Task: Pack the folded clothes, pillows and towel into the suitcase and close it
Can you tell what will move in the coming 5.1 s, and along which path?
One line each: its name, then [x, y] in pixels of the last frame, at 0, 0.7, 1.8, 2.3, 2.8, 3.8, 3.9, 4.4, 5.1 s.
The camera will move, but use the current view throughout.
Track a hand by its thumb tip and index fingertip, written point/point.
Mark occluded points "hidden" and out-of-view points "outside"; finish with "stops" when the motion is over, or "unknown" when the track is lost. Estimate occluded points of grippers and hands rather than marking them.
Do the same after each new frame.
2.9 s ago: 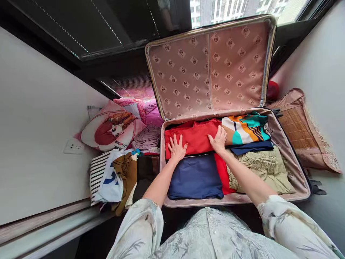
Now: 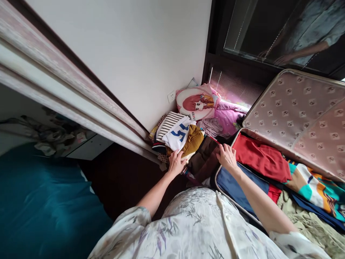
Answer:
white jersey with blue number 15: [178, 134] [180, 131] [185, 153] [186, 153] [214, 152] [246, 179] [249, 181] stops
plain white folded garment: hidden hidden hidden hidden [189, 152] [189, 152] [189, 152] [187, 153] [211, 160]
left hand: [185, 159]/[183, 152] [178, 145]/[181, 142] [193, 173]/[199, 166] [188, 164]/[188, 161] unknown
right hand: [218, 154]/[219, 146] [201, 152]/[199, 145] [191, 146]/[194, 143] [183, 146]/[185, 142] [218, 157]/[215, 148] [251, 187]/[253, 178] [250, 187]/[251, 179] [205, 162]/[205, 155] [221, 168]/[217, 159]

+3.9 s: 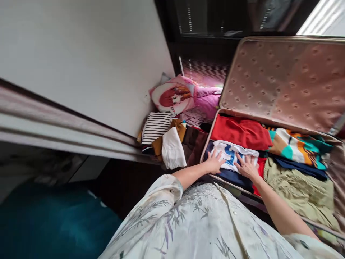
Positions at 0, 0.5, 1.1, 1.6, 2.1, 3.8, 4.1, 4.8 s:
plain white folded garment: [172, 148] [171, 148] [187, 148] [288, 175] [297, 163] stops
mustard folded garment: [168, 137] [168, 137] [168, 137] [168, 137] [168, 137] [169, 133] [157, 124] [246, 162]
left hand: [219, 172]/[227, 160] [173, 161]/[165, 157] [184, 162]/[180, 156] [239, 172]/[234, 165] [247, 178]/[239, 171] [167, 138]/[169, 135] [157, 117]/[158, 116] [235, 161]/[242, 161]
right hand: [235, 162]/[236, 154] [186, 151]/[186, 145] [192, 153]/[192, 146] [303, 181]/[300, 171] [310, 181]/[315, 181] [218, 157]/[218, 147] [231, 156]/[234, 147] [255, 161]/[255, 155]

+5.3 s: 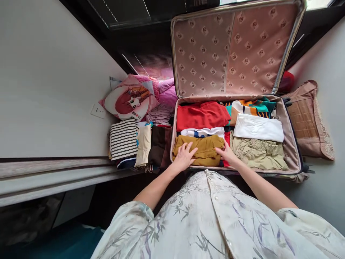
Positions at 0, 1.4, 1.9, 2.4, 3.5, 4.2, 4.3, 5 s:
cream folded garment: [143, 145] [137, 146] [127, 148] [122, 139] [249, 153] [238, 157] stops
left hand: [193, 160]/[197, 149] [145, 164]/[147, 154] [129, 161]/[132, 159] [124, 166]/[128, 158] [224, 164]/[232, 150] [165, 154]/[159, 149] [161, 157]/[152, 150] unknown
right hand: [215, 148]/[218, 140] [154, 144]/[153, 141] unknown

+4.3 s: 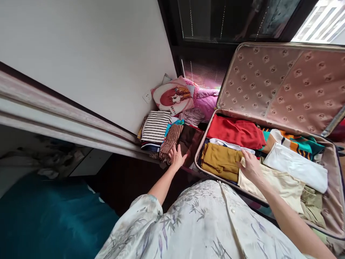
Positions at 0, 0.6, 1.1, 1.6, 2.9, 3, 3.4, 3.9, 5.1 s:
dark green and brown knit garment: [189, 142] [187, 145] [176, 151] [247, 157] [290, 192] stops
tan striped folded garment: [171, 140] [171, 140] [171, 140] [171, 140] [171, 140] [173, 141] [168, 138] [216, 150] [230, 168]
right hand: [237, 160]/[240, 148] [192, 137]/[195, 131] [186, 151]/[185, 143] [286, 173]/[289, 162] [249, 160]/[251, 151] [233, 156]/[233, 147] [196, 149]/[197, 146] [220, 146]/[222, 142] [236, 175]/[233, 165]

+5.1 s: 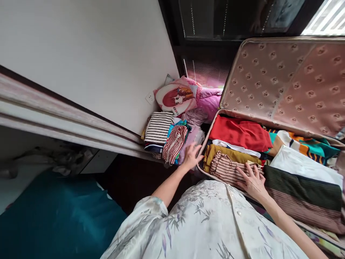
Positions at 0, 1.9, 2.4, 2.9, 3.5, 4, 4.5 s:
light pink folded garment: [190, 141] hidden hidden [185, 141] [206, 139] [233, 151] [237, 154]
left hand: [201, 158]/[200, 147] [179, 140]/[177, 135] [179, 136]/[175, 135] [175, 135]/[173, 132] [176, 135]/[174, 132] [178, 135]/[175, 133] [197, 131]/[192, 122]

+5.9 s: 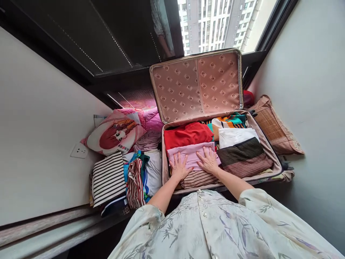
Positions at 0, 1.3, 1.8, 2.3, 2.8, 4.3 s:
light pink folded garment: [193, 156] [204, 155] stops
white garment with black stripes: [108, 178] [108, 178] [109, 177] [71, 177] [182, 141] [189, 147]
right hand: [198, 162]/[197, 153] [200, 169]/[203, 160] [200, 173]/[202, 165] [185, 173]/[186, 165] [195, 145]/[188, 149] [196, 158]/[197, 154]

